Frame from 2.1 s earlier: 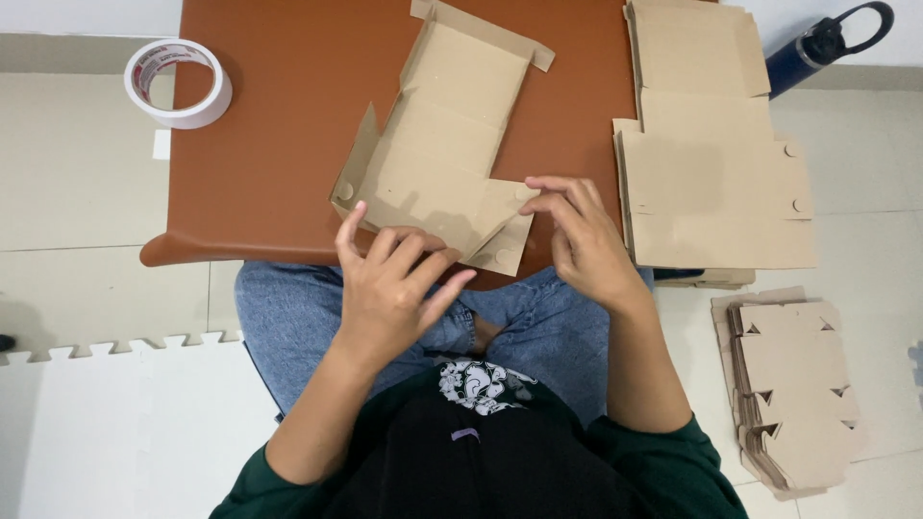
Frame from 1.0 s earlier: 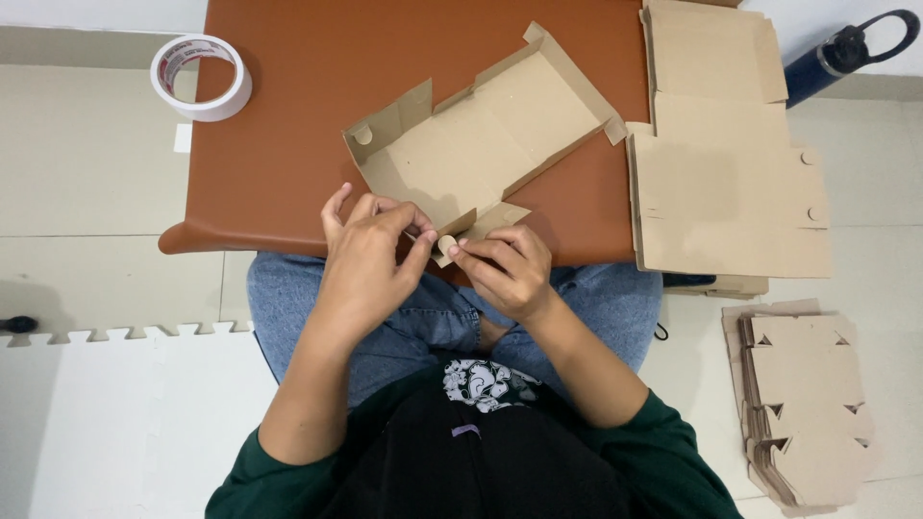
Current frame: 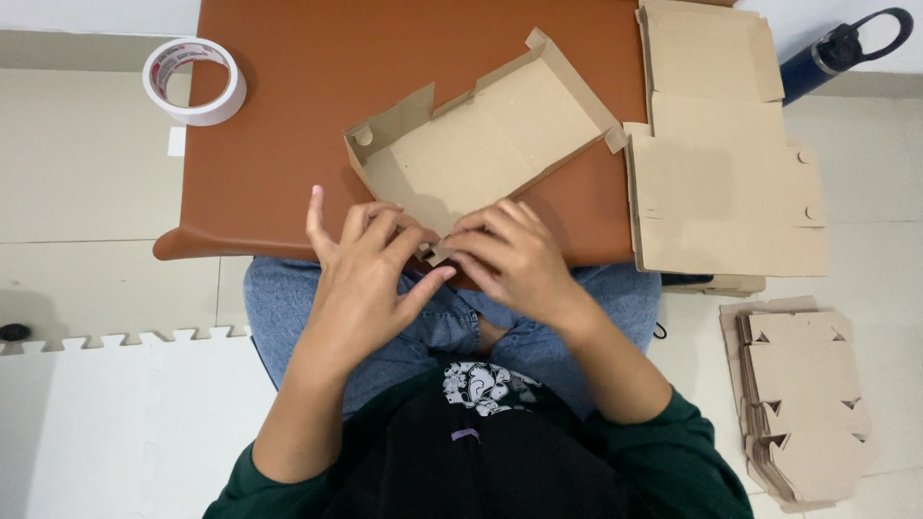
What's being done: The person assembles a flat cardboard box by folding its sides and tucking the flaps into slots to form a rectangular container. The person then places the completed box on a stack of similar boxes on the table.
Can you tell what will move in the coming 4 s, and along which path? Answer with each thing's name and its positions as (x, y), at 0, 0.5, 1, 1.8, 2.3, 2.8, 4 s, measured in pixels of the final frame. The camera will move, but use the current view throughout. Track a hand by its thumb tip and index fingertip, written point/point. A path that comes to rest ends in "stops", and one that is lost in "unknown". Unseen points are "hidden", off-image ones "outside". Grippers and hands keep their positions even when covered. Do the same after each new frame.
left hand: (446, 269)/(431, 248) (438, 258)/(420, 254) (408, 237)/(408, 235) (474, 205)/(476, 215) (479, 221)/(472, 236) (470, 209)/(465, 229) (482, 231)/(484, 224)
right hand: (450, 251)/(450, 248) (441, 239)/(427, 241) (534, 178)/(518, 161) (498, 199)/(505, 197) (487, 196)/(495, 202) (489, 196)/(494, 203) (500, 216)/(496, 212)

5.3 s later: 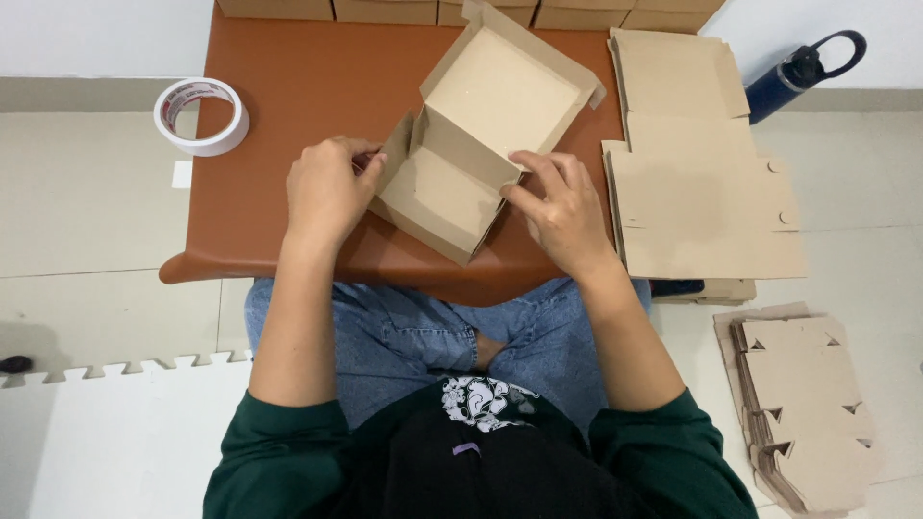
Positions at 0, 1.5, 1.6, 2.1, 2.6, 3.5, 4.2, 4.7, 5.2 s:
brown cardboard box with hinged lid: (469, 144) (482, 141) (486, 130) (483, 135) (438, 161) (418, 164) (423, 167) stops
left hand: (380, 164)/(380, 150) (431, 183)/(425, 159) (429, 179)/(425, 157) (422, 158)/(415, 162) (398, 100)/(400, 104) (492, 229)/(492, 227) (503, 239)/(502, 248) (503, 247)/(505, 258) (504, 250)/(506, 263)
right hand: (516, 190)/(510, 196) (429, 148)/(435, 159) (427, 150)/(435, 161) (438, 149)/(430, 159) (600, 200)/(563, 178) (518, 240)/(519, 240) (522, 225)/(515, 226) (520, 230)/(522, 234) (517, 227)/(517, 242)

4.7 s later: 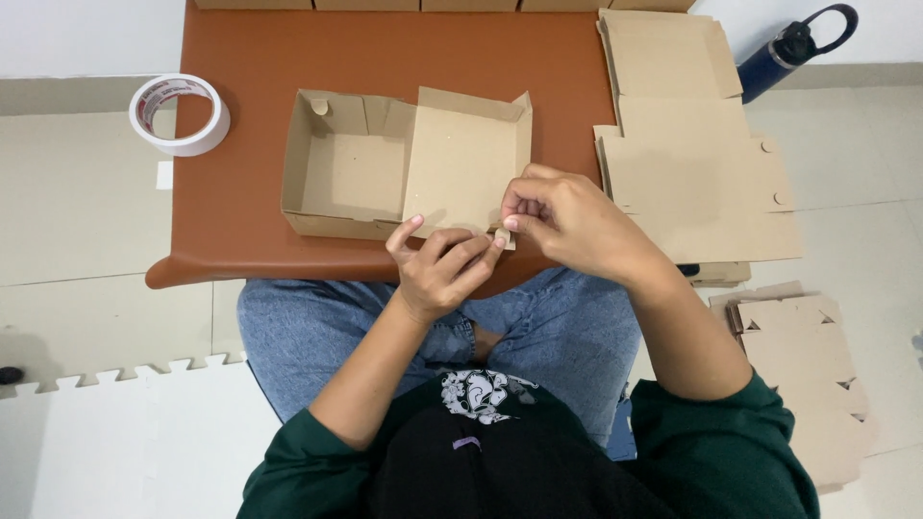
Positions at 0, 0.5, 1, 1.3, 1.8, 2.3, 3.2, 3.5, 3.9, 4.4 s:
brown cardboard box with hinged lid: (410, 163) (411, 162) (412, 164) (408, 161) (410, 156) (443, 135) (429, 137) stops
left hand: (494, 239)/(497, 250) (495, 242)/(498, 255) (504, 229)/(510, 216) (503, 238)/(504, 217) (475, 218)/(492, 233) (391, 196)/(399, 202) (421, 234)/(421, 247) (423, 224)/(416, 229) (427, 233)/(425, 237) (423, 226)/(418, 232)
right hand: (511, 221)/(513, 225) (507, 218)/(508, 233) (515, 220)/(517, 227) (514, 213)/(512, 225) (575, 140)/(512, 138) (542, 210)/(535, 200) (449, 230)/(450, 226) (454, 226)/(449, 237) (443, 227)/(447, 240) (443, 234)/(447, 242)

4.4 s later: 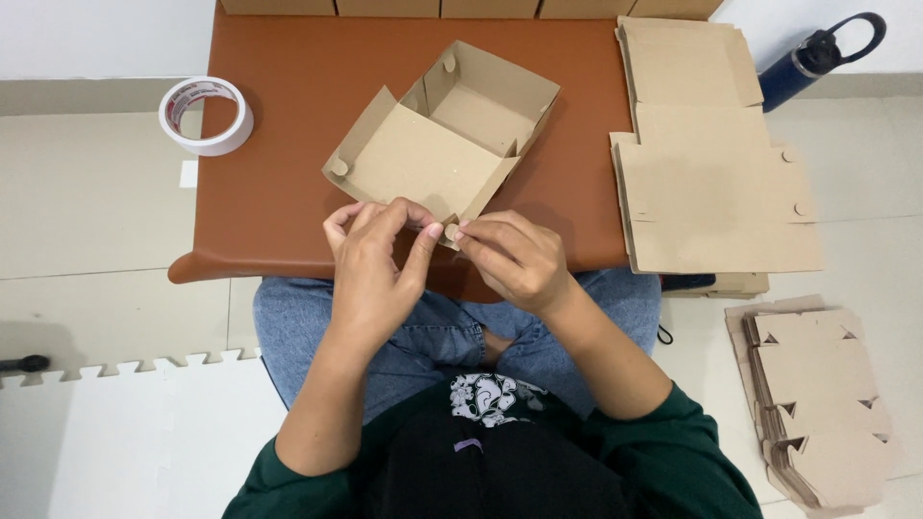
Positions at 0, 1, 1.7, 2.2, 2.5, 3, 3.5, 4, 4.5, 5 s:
brown cardboard box with hinged lid: (447, 137) (451, 133) (445, 133) (443, 135) (446, 132) (432, 134) (431, 124) (435, 112) (448, 107) (470, 110)
left hand: (439, 228)/(435, 234) (448, 230)/(446, 232) (446, 243)/(444, 229) (447, 248)/(440, 239) (445, 244)/(441, 240) (385, 206)/(399, 214) (306, 113)/(324, 119) (411, 147)/(387, 112) (462, 223)/(391, 120) (427, 219)/(397, 104)
right hand: (459, 237)/(463, 244) (458, 239)/(450, 237) (445, 215)/(435, 224) (446, 232)/(445, 239) (443, 226)/(440, 225) (541, 126)/(510, 122) (486, 216)/(492, 214) (445, 217)/(454, 214) (541, 56)/(522, 68) (532, 87)/(532, 69)

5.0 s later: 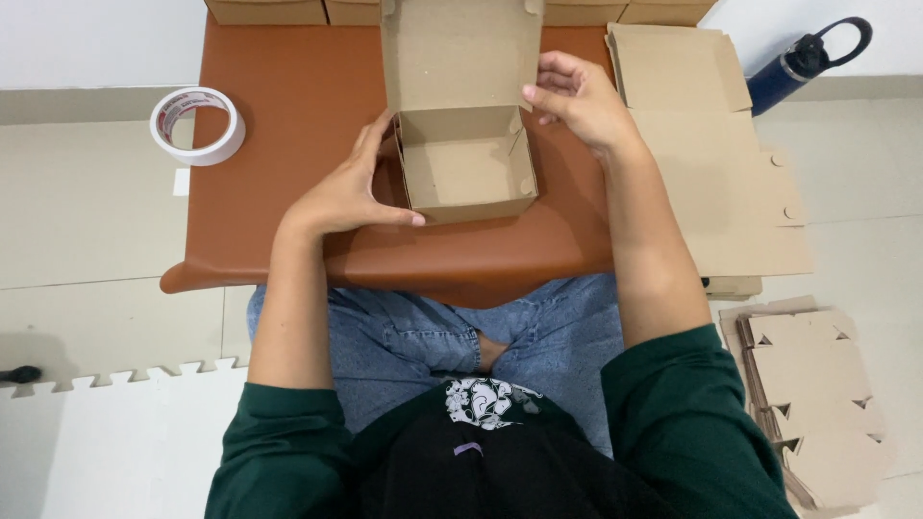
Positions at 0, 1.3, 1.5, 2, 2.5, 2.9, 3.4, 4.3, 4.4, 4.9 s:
brown cardboard box with hinged lid: (461, 115) (478, 170) (476, 168) (470, 169) (473, 170) (532, 19) outside outside outside outside
left hand: (420, 224)/(389, 109) (412, 220)/(428, 148) (417, 222)/(429, 163) (438, 231)/(421, 181) (431, 220)/(417, 189) (467, 87)/(460, 30) outside outside outside (502, 100)/(505, 57)
right hand: (522, 92)/(522, 74) (541, 212)/(528, 163) (538, 208)/(527, 171) (527, 216)/(523, 182) (525, 217)/(524, 186) (589, 92)/(593, 46) outside outside outside (546, 120)/(564, 53)

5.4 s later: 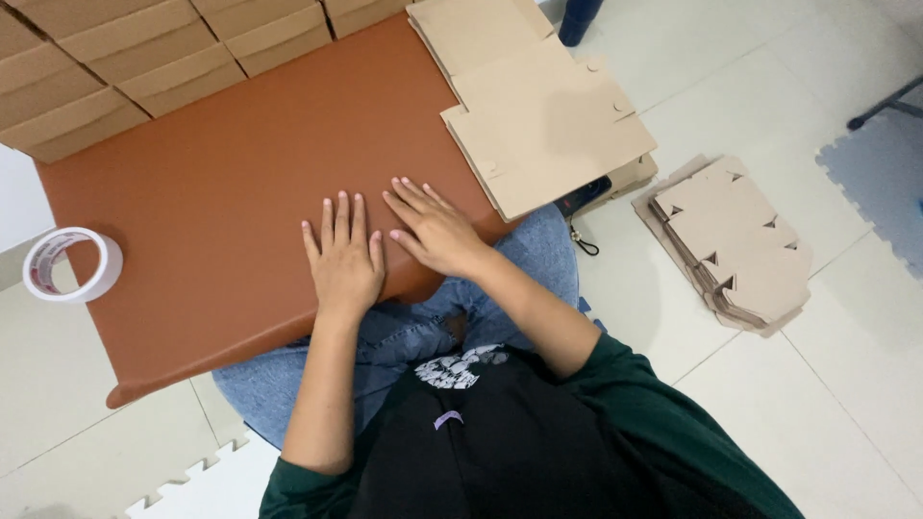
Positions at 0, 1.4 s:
left hand: (378, 234)/(360, 198) (486, 246)/(504, 206)
right hand: (392, 235)/(382, 196) (529, 206)/(522, 186)

